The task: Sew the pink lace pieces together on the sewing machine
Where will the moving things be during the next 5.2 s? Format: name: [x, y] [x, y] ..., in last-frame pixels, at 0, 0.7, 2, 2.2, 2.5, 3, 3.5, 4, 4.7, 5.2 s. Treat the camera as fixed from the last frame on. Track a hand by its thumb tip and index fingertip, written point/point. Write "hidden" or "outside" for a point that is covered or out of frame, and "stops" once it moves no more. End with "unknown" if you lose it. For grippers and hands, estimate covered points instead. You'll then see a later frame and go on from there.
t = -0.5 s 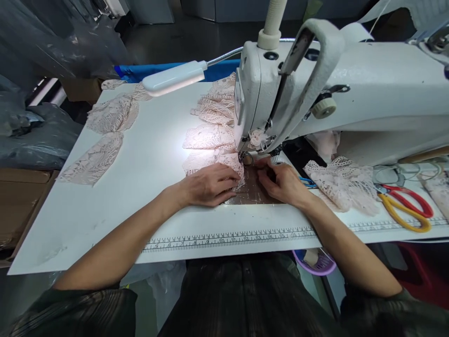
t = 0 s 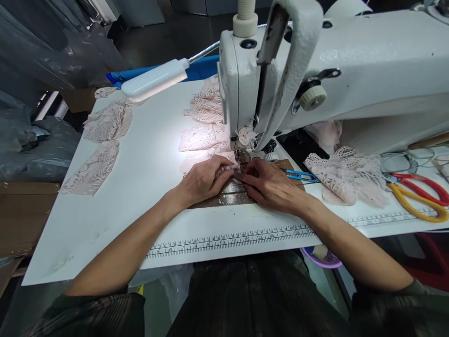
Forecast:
blue thread snips: [300, 175] [300, 175] [296, 174] [290, 178] [270, 184] [248, 165] [243, 165] [251, 162] [243, 168] [251, 174]
left hand: [230, 173]/[230, 166] [233, 182]/[236, 181] [223, 175]/[233, 179] [227, 172]/[233, 173] [233, 175]/[226, 156] [231, 174]/[226, 154] [229, 172]/[225, 151] [229, 171]/[224, 150] [230, 172]/[226, 150] [229, 196]/[234, 185]
right hand: [247, 187]/[234, 179] [250, 191]/[236, 187] [281, 174]/[269, 169] [291, 179]/[288, 177] [270, 189]/[273, 190] [244, 169]/[248, 175] [235, 167]/[242, 167] [244, 165]/[248, 164] [231, 167]/[241, 170] [246, 181]/[249, 181]

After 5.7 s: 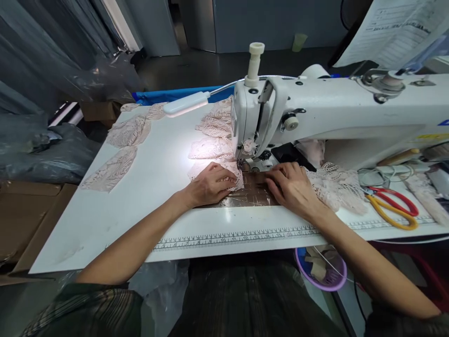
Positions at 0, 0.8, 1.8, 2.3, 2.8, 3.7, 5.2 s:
blue thread snips: [272, 178] [291, 185] [291, 185] [291, 185] [291, 185] [291, 185] [268, 187]
pink lace piece: [217, 174] [216, 173] [215, 174] [215, 173] [214, 173] [213, 173] [201, 166]
left hand: [231, 189]/[234, 188] [232, 187]/[235, 186] [236, 189]/[238, 188] [236, 190]/[237, 190] [236, 193]/[239, 186] [233, 189]/[238, 177] [222, 177]/[222, 172]
right hand: [268, 180]/[267, 180] [252, 195]/[238, 190] [252, 188]/[238, 185] [251, 188]/[238, 184] [248, 188]/[240, 182] [247, 182]/[239, 176] [274, 191]/[269, 189]

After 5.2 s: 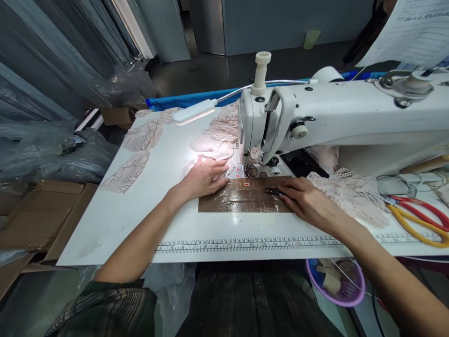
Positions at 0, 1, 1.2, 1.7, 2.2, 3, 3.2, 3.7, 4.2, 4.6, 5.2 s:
blue thread snips: [276, 193] [240, 175] [241, 180] [218, 172] [213, 167] [203, 175] [203, 176] [208, 177] [207, 178] [216, 164] [210, 179]
pink lace piece: [209, 170] [203, 173] [209, 176] [197, 199] [199, 196] [198, 198] stops
left hand: [229, 181]/[230, 176] [223, 178]/[223, 181] [216, 178]/[214, 183] [188, 178]/[185, 183] [200, 175]/[200, 174] [198, 177]/[201, 180] [200, 179]/[203, 182] [201, 179]/[201, 186] [203, 180]/[204, 187] [196, 181]/[201, 173] [197, 181]/[201, 175]
right hand: [283, 198]/[277, 195] [244, 182]/[240, 175] [245, 188]/[244, 184] [200, 179]/[205, 176] [202, 172]/[203, 174] [203, 175]/[206, 181] [202, 175]/[207, 183] [203, 175]/[215, 186] [203, 175]/[213, 186] [205, 175]/[212, 172] [204, 185]/[207, 183]

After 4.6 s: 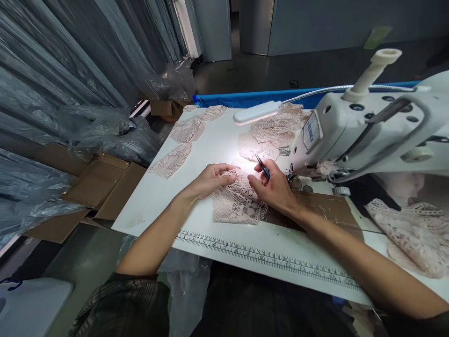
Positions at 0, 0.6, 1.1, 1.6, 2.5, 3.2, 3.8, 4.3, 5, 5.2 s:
blue thread snips: [263, 168] [252, 181] [263, 173] [265, 174] [356, 243] [377, 235] stops
pink lace piece: [237, 199] [237, 201] [240, 201] [236, 201] [284, 275] [287, 255] [288, 252] [298, 253] [296, 249] [292, 248]
left hand: [240, 181]/[241, 173] [242, 182]/[242, 175] [243, 188]/[244, 177] [245, 185]/[238, 182] [282, 267]/[290, 262] [294, 236]/[305, 221] [296, 228]/[285, 222] [308, 237]/[298, 214] [292, 229]/[290, 205] [288, 224]/[288, 200]
right hand: [249, 177]/[255, 175] [244, 186]/[246, 184] [254, 173]/[256, 176] [256, 173]/[256, 175] [337, 252]/[337, 233] [316, 233]/[311, 222] [312, 244]/[306, 246] [321, 233]/[320, 246] [320, 223]/[321, 238] [314, 220]/[323, 237]

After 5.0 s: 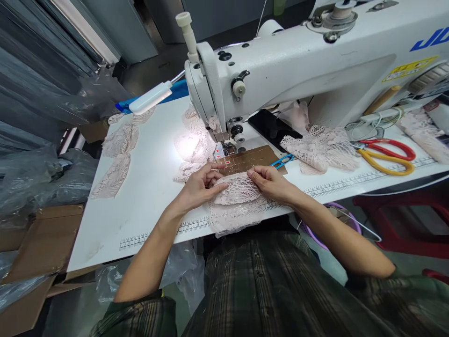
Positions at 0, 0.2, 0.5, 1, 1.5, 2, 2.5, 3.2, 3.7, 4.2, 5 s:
blue thread snips: [282, 162] [282, 162] [282, 162] [282, 162] [282, 162] [282, 162] [282, 162] [268, 169] [236, 190] [217, 204] [258, 163]
pink lace piece: [237, 200] [236, 201] [235, 201] [236, 201] [233, 202] [238, 200] [238, 208] [220, 219] [223, 220] [221, 221] [216, 224]
left hand: [228, 186]/[226, 169] [225, 184]/[223, 167] [225, 185]/[223, 167] [224, 187]/[224, 166] [227, 183]/[228, 181] [224, 189]/[228, 197] [233, 202]/[224, 181] [220, 210]/[213, 185] [218, 208]/[209, 187] [216, 207]/[201, 184] [208, 212]/[203, 192]
right hand: [243, 172]/[254, 183] [241, 172]/[256, 182] [243, 173]/[255, 183] [248, 173]/[250, 183] [240, 182]/[247, 182] [249, 177]/[251, 175] [243, 193]/[244, 196] [272, 171]/[267, 168] [236, 194]/[235, 192] [221, 204]/[232, 212] [252, 162]/[259, 165]

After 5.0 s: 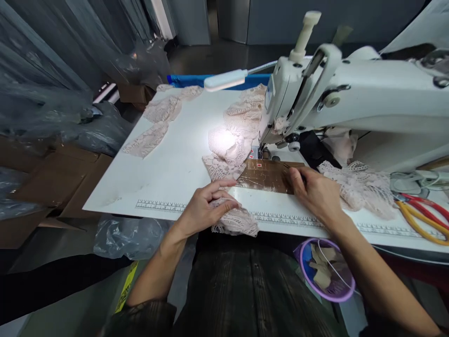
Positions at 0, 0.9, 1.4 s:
blue thread snips: [293, 175] [302, 182] [293, 172]
pink lace piece: [235, 217] [207, 198] [207, 198]
pink lace piece: [223, 168] [218, 138] [216, 132]
left hand: [238, 202]/[234, 182] [225, 159]/[224, 141] [212, 148]/[223, 129]
right hand: [290, 172]/[290, 177] [300, 186]/[293, 173] [291, 178]/[289, 162]

